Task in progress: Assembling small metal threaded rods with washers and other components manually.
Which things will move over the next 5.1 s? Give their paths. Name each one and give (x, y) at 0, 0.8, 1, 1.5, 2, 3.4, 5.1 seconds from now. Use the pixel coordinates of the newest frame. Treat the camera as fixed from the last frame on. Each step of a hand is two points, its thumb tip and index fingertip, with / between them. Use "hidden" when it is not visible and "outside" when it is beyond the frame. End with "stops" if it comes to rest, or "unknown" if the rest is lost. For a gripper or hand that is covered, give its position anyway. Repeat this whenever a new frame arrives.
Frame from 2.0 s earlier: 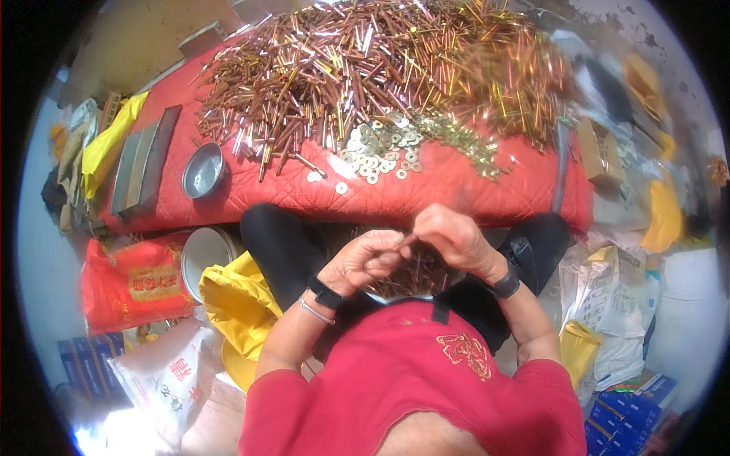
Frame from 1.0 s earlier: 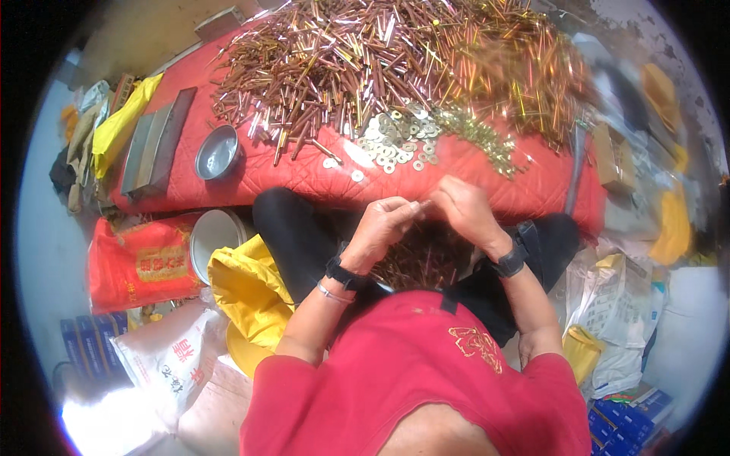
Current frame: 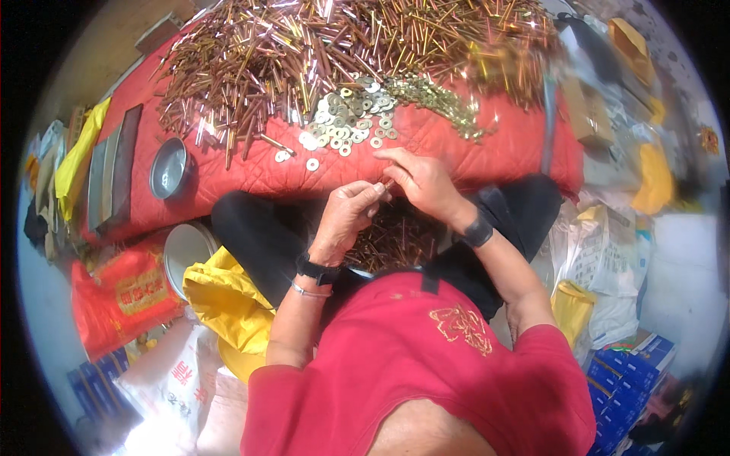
copper-colored metal sleeve: (276, 144) (276, 144) (276, 144) (277, 145) hidden (349, 144) (395, 181)
brass-colored threaded rod: hidden hidden hidden hidden hidden (394, 136) (412, 181)
left hand: (378, 186)/(385, 196) (371, 183)/(379, 194) (370, 181)/(378, 191) (295, 141)/(279, 141) (296, 128)/(279, 116) (351, 147)/(350, 140) (385, 173)/(392, 168)
right hand: (389, 173)/(381, 151) (388, 171)/(379, 159) (391, 171)/(385, 158) (462, 50)/(471, 35) (445, 78)/(449, 74) (400, 135)/(402, 132) (422, 172)/(410, 169)

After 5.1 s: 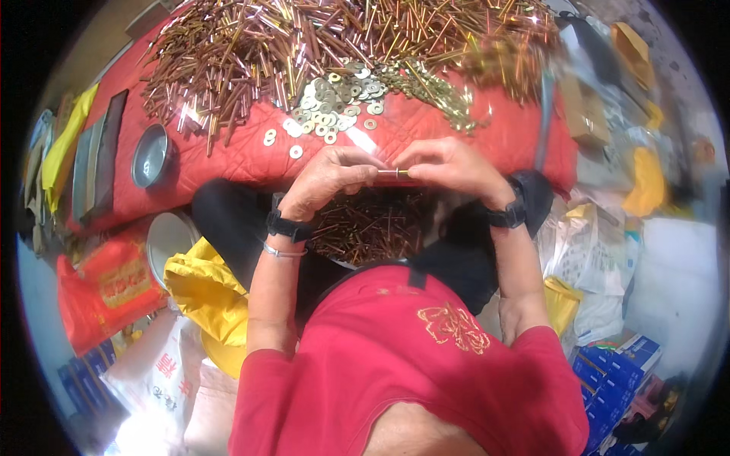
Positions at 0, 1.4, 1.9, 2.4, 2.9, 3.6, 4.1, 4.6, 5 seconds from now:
copper-colored metal sleeve: (382, 172) (376, 154) (382, 162) (388, 163) (385, 163) (384, 164) (381, 166) (386, 170) (377, 171)
brass-colored threaded rod: (400, 172) (386, 146) (392, 152) (398, 158) (396, 155) hidden hidden hidden hidden
left hand: (372, 163)/(380, 158) (368, 158)/(373, 158) (376, 164)/(381, 169) (382, 166)/(384, 166) (378, 167)/(381, 169) (379, 166)/(382, 170) (378, 166)/(380, 173) (379, 175)/(376, 170) (370, 176)/(370, 176)
right hand: (411, 164)/(399, 160) (396, 140)/(387, 134) (399, 152)/(390, 137) (400, 150)/(401, 152) (397, 144)/(393, 119) (389, 148)/(385, 125) (386, 152)/(381, 130) (383, 156)/(373, 152) (375, 160)/(367, 143)

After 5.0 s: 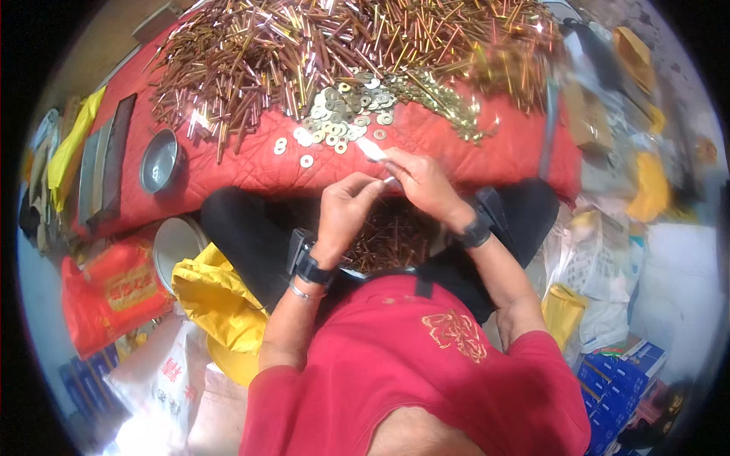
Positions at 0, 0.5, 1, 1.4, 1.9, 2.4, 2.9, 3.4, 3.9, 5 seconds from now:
copper-colored metal sleeve: hidden hidden hidden hidden (309, 101) (340, 135) (362, 141) (369, 161) (358, 166) (395, 170)
copper-colored metal sleeve: hidden hidden hidden hidden (294, 111) (303, 129) (324, 132) (340, 142) (342, 143) (379, 150)
brass-colored threaded rod: hidden hidden (431, 125) (396, 148) (392, 147) (389, 145) (387, 149) (379, 170) (365, 144) (410, 157)
left hand: (382, 185)/(382, 185) (312, 92)/(293, 93) (318, 90)/(304, 87) (296, 93)/(294, 89) (300, 118)/(309, 110) (323, 133)/(326, 124) (347, 137)/(349, 129) (355, 146)/(364, 144) (355, 153)/(368, 158) (386, 170)/(396, 179)
right hand: (386, 170)/(378, 153) (420, 80)/(424, 78) (445, 121)/(447, 113) (395, 153)/(395, 144) (368, 137)/(371, 137) (396, 150)/(390, 137) (396, 156)/(393, 145) (427, 106)/(425, 103) (430, 108)/(433, 102) (416, 154)/(415, 145)

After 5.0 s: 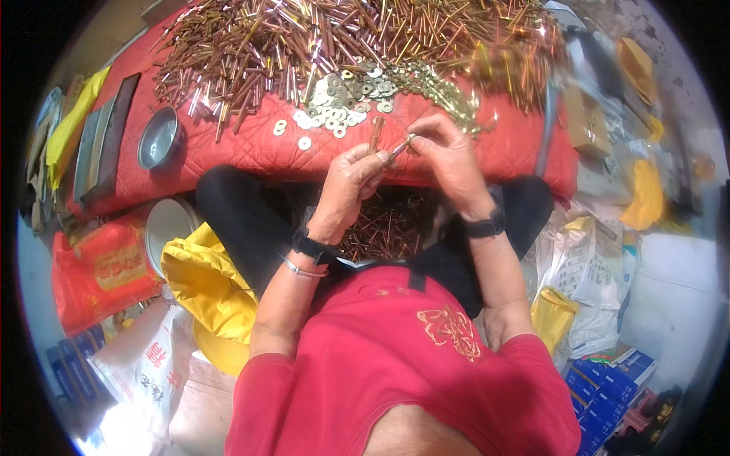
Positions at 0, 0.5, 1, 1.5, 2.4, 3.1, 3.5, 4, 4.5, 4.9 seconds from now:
copper-colored metal sleeve: (391, 155) (379, 167) (402, 166) (395, 158) (395, 158) (390, 162) (382, 165) hidden hidden hidden
copper-colored metal sleeve: (376, 135) (377, 134) (392, 147) (378, 142) (379, 140) (374, 144) (371, 145) (367, 161) (399, 132) (382, 133)
brass-colored threaded rod: (406, 142) (406, 146) (414, 160) (409, 149) (407, 151) (400, 155) hidden hidden hidden hidden
brass-colored threaded rod: hidden hidden hidden hidden hidden hidden hidden hidden (442, 72) (429, 109)
left hand: (382, 154)/(391, 164) (383, 153)/(391, 167) (394, 165)/(394, 176) (385, 160)/(388, 170) (383, 160)/(387, 170) (381, 161)/(384, 174) (376, 161)/(381, 174) (372, 175)/(378, 172) (391, 137)/(390, 128) (357, 129)/(358, 123)
right hand: (413, 140)/(412, 131) (416, 144)/(415, 137) (420, 150)/(421, 165) (412, 138)/(417, 151) (412, 141)/(414, 152) (402, 142)/(418, 157) (394, 146)/(404, 154) (420, 106)/(423, 111) (452, 70)/(444, 63) (442, 114)/(444, 103)

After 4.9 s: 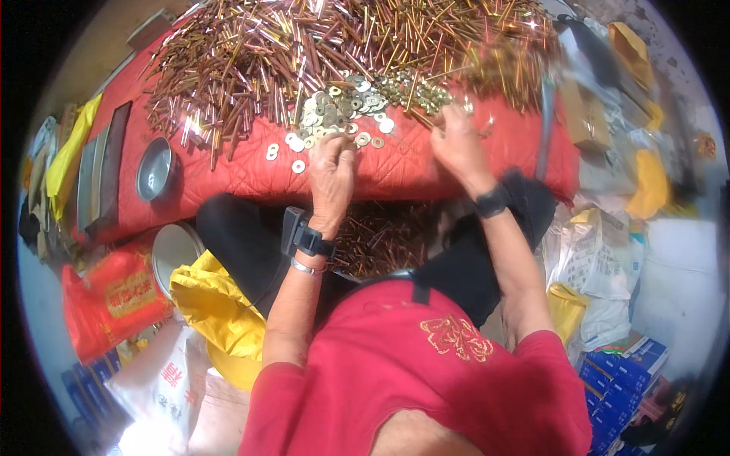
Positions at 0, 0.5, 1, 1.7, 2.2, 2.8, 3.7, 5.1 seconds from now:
copper-colored metal sleeve: (376, 150) (352, 156) (338, 144) (362, 151) (382, 165) (357, 155) (399, 170) (400, 188)
brass-colored threaded rod: (422, 120) (409, 130) (411, 130) (403, 149) (404, 175) (358, 143) (411, 161) (411, 181)
left hand: (350, 148)/(351, 142) (343, 153)/(354, 158) (345, 160)/(345, 157) (348, 155)/(351, 150) (392, 171)/(394, 170) (349, 159)/(365, 163) (393, 177)/(397, 185) (394, 185)/(398, 192)
right hand: (435, 124)/(437, 112) (414, 131)/(412, 125) (419, 131)/(418, 131) (412, 150)/(407, 143) (408, 140)/(405, 129) (413, 114)/(416, 107) (415, 161)/(408, 142) (417, 177)/(418, 174)

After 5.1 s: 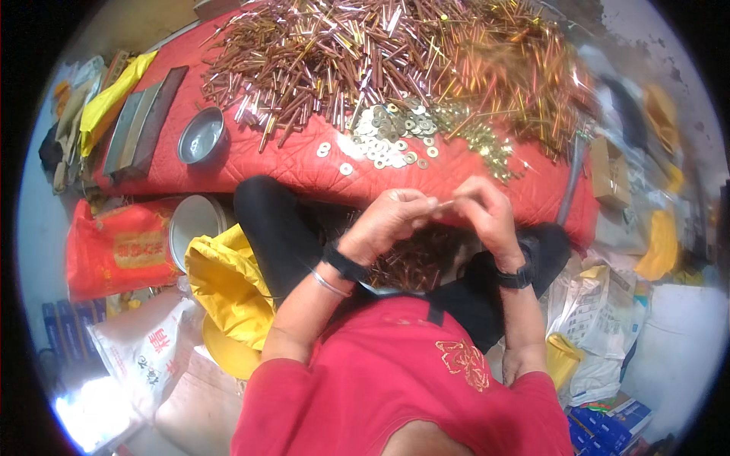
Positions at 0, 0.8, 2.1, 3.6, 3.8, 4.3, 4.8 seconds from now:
brass-colored threaded rod: hidden hidden hidden hidden hidden (465, 164) (440, 158)
left hand: (434, 203)/(435, 212) (425, 209)/(423, 208) (428, 197)/(426, 204) (376, 144)/(371, 144) (344, 115)/(318, 111) (337, 113)/(330, 110) (328, 108)/(320, 108)
right hand: (455, 201)/(456, 198) (446, 201)/(447, 200) (445, 181)/(446, 159) (457, 146)/(456, 139) (454, 139)/(450, 132) (475, 170)/(474, 160) (450, 160)/(447, 155)

